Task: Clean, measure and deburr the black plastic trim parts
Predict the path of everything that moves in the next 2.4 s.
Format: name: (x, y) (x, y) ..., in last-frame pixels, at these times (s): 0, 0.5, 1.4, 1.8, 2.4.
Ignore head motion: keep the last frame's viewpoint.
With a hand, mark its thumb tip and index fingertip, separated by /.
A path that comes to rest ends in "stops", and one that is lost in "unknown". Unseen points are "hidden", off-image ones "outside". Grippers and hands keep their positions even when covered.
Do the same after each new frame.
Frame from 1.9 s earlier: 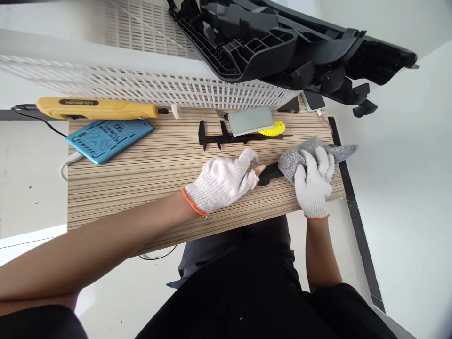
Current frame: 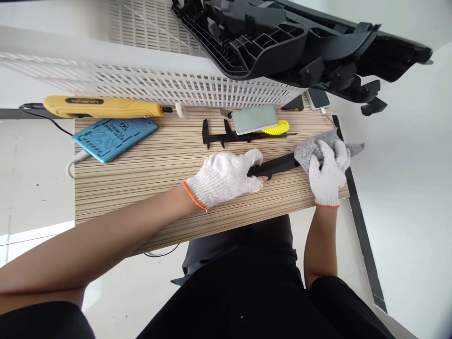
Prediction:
long black plastic trim strip: (287, 163) (288, 162) (298, 160) (303, 163) (301, 160)
grey cleaning cloth: (319, 150) (319, 150) (337, 147) (348, 145) (355, 145)
left hand: (261, 177)/(252, 163) (262, 177)/(255, 162) (260, 181)/(256, 165) (253, 175)/(260, 174) (252, 178)/(258, 164)
right hand: (312, 157)/(318, 144) (311, 160)/(316, 145) (334, 152)/(345, 141) (344, 152)/(359, 143) (352, 150)/(360, 142)

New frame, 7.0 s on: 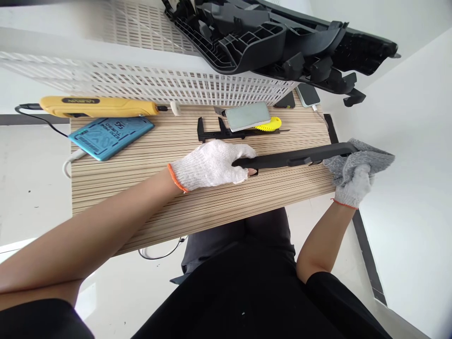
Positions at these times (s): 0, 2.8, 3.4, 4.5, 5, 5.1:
long black plastic trim strip: (295, 157) (283, 171) (281, 172) (308, 159) stops
grey cleaning cloth: (357, 162) hidden (303, 170) (272, 170) stops
left hand: (252, 171)/(252, 157) (255, 179)/(253, 165) (255, 180)/(253, 170) (243, 172)/(247, 157) stops

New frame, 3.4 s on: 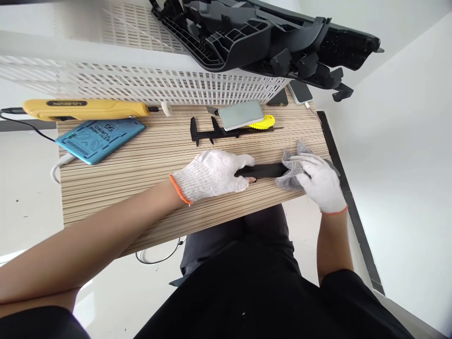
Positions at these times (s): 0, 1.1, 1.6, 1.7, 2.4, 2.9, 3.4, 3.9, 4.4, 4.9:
long black plastic trim strip: (277, 169) (303, 156) (302, 156) (301, 157) (252, 164) (259, 168) (249, 169) (272, 160) (267, 160) (272, 157)
grey cleaning cloth: (298, 167) (268, 168) (268, 168) (268, 168) (277, 165) (278, 170) (270, 170) (293, 159) (293, 155) (298, 153)
left hand: (251, 178)/(249, 169) (240, 171)/(242, 156) (237, 171)/(242, 157) (237, 171)/(242, 157) (244, 170)/(242, 156) (247, 174)/(246, 160) (246, 173)/(245, 160) (246, 171)/(243, 157) stops

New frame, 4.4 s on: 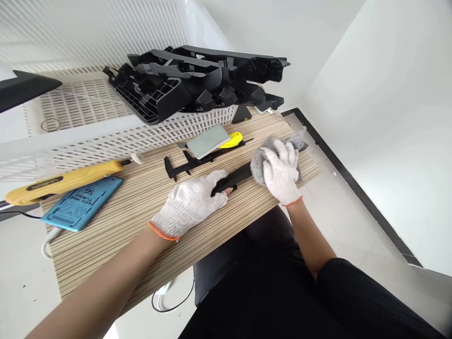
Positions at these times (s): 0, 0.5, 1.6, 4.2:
long black plastic trim strip: (246, 171) (250, 167) (266, 167) (260, 167)
grey cleaning cloth: (270, 158) (274, 155) (310, 142) hidden
right hand: (266, 160)/(263, 149) (265, 158)/(263, 149) (314, 137)/(315, 135) unknown

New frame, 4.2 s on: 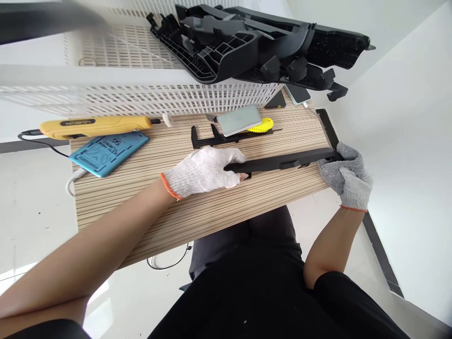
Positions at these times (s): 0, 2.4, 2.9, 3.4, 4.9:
long black plastic trim strip: (284, 161) (280, 162) (281, 163) (282, 166) (268, 167)
grey cleaning cloth: hidden (325, 168) (320, 162) (314, 155) (282, 164)

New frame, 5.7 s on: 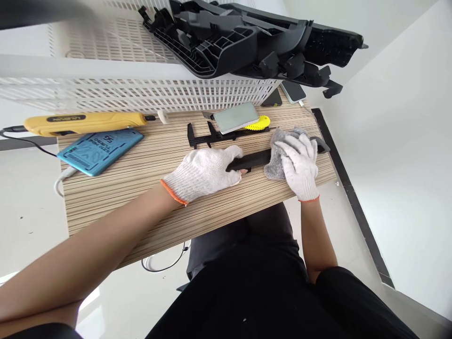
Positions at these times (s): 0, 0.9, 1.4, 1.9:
long black plastic trim strip: (266, 156) (282, 155) (286, 155) (290, 152)
grey cleaning cloth: (285, 153) (326, 146) (334, 147) (343, 150)
right hand: (285, 154)/(280, 142) (320, 141)/(352, 136) (344, 148)/(352, 140) (351, 149)/(339, 134)

